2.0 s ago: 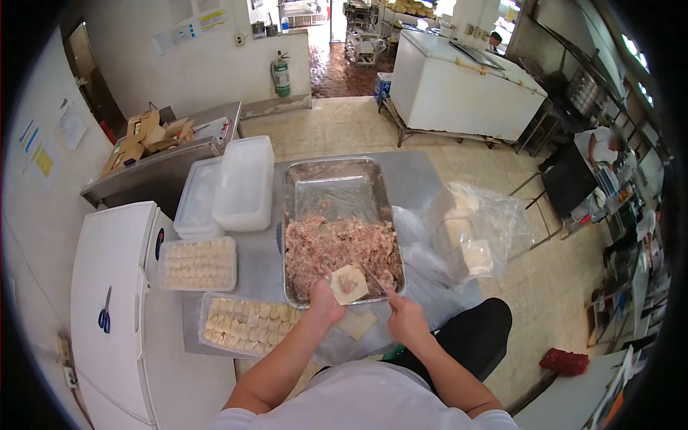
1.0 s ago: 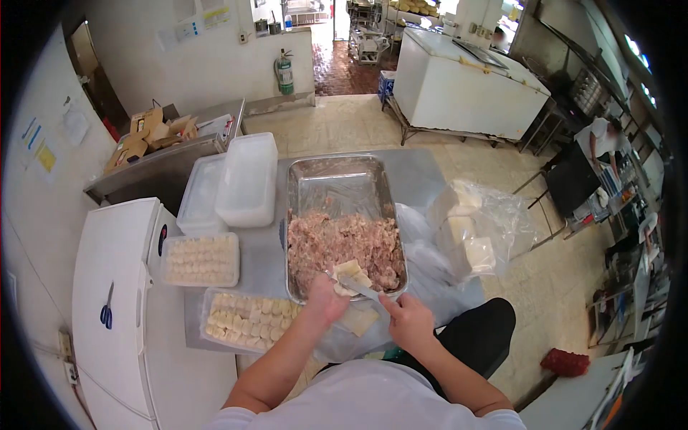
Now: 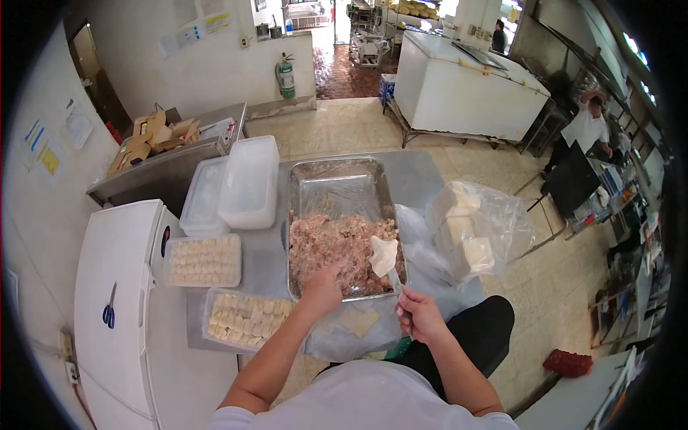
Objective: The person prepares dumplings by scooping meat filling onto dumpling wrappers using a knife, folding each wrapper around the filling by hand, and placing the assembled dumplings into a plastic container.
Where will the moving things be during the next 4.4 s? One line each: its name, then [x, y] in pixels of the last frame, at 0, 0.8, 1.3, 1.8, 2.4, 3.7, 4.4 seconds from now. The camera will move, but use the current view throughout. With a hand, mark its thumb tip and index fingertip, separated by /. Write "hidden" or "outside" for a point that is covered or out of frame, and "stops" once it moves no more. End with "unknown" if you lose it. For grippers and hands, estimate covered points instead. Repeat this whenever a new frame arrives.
metal table knife: [397, 285] [366, 296] [382, 307] [368, 313] [345, 308] [363, 300] [386, 300]
pale dumpling wrapper: [383, 256] [345, 280] [360, 319] [349, 328] [253, 307] [248, 305] hidden
left hand: [340, 282]/[345, 262] [351, 293]/[349, 281] [374, 328]/[366, 321] [365, 333]/[359, 325] [264, 303]/[262, 306] [251, 299]/[248, 300] [366, 324]/[362, 318]
right hand: [401, 297]/[395, 297] [391, 311]/[378, 299] [370, 322]/[368, 322] [363, 323]/[360, 320] [347, 330]/[347, 329] [368, 320]/[367, 321] [390, 319]/[387, 320]

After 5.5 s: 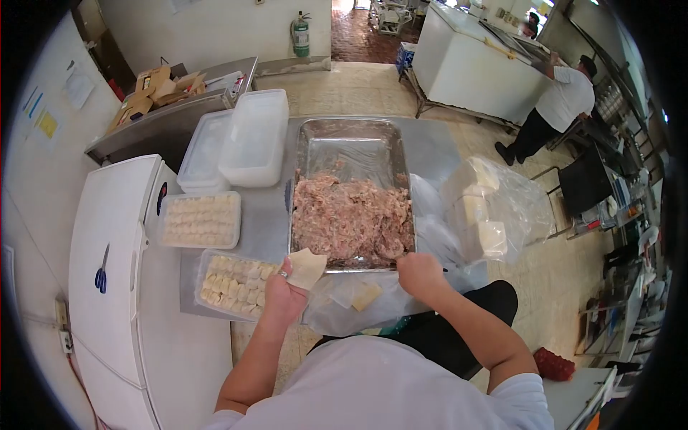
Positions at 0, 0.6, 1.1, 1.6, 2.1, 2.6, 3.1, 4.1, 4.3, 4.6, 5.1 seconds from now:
metal table knife: [393, 259] [374, 257] [365, 252] [355, 256] [362, 272] [375, 281] [349, 277] [354, 265] [358, 262] [372, 256] [394, 264]
pale dumpling wrapper: [306, 268] [327, 254] [335, 245] [336, 242] [341, 249] [324, 270] [337, 302] [232, 268] [231, 267] hidden hidden
left hand: [287, 258]/[302, 253] [310, 244]/[328, 235] [313, 231]/[335, 227] [310, 229]/[334, 224] [337, 265]/[340, 255] [341, 281]/[334, 271] [357, 313]/[346, 306] [247, 277]/[230, 281] [246, 275]/[230, 279] [237, 264]/[232, 270] [371, 300]/[370, 294]
right hand: [406, 272]/[404, 271] [394, 273]/[384, 260] [391, 280]/[379, 260] [382, 280]/[369, 263] [374, 290]/[365, 273] [395, 294]/[387, 280] [351, 299]/[348, 299] [355, 291]/[354, 294] [359, 289]/[357, 291] [373, 283]/[372, 290] [393, 290]/[391, 297]

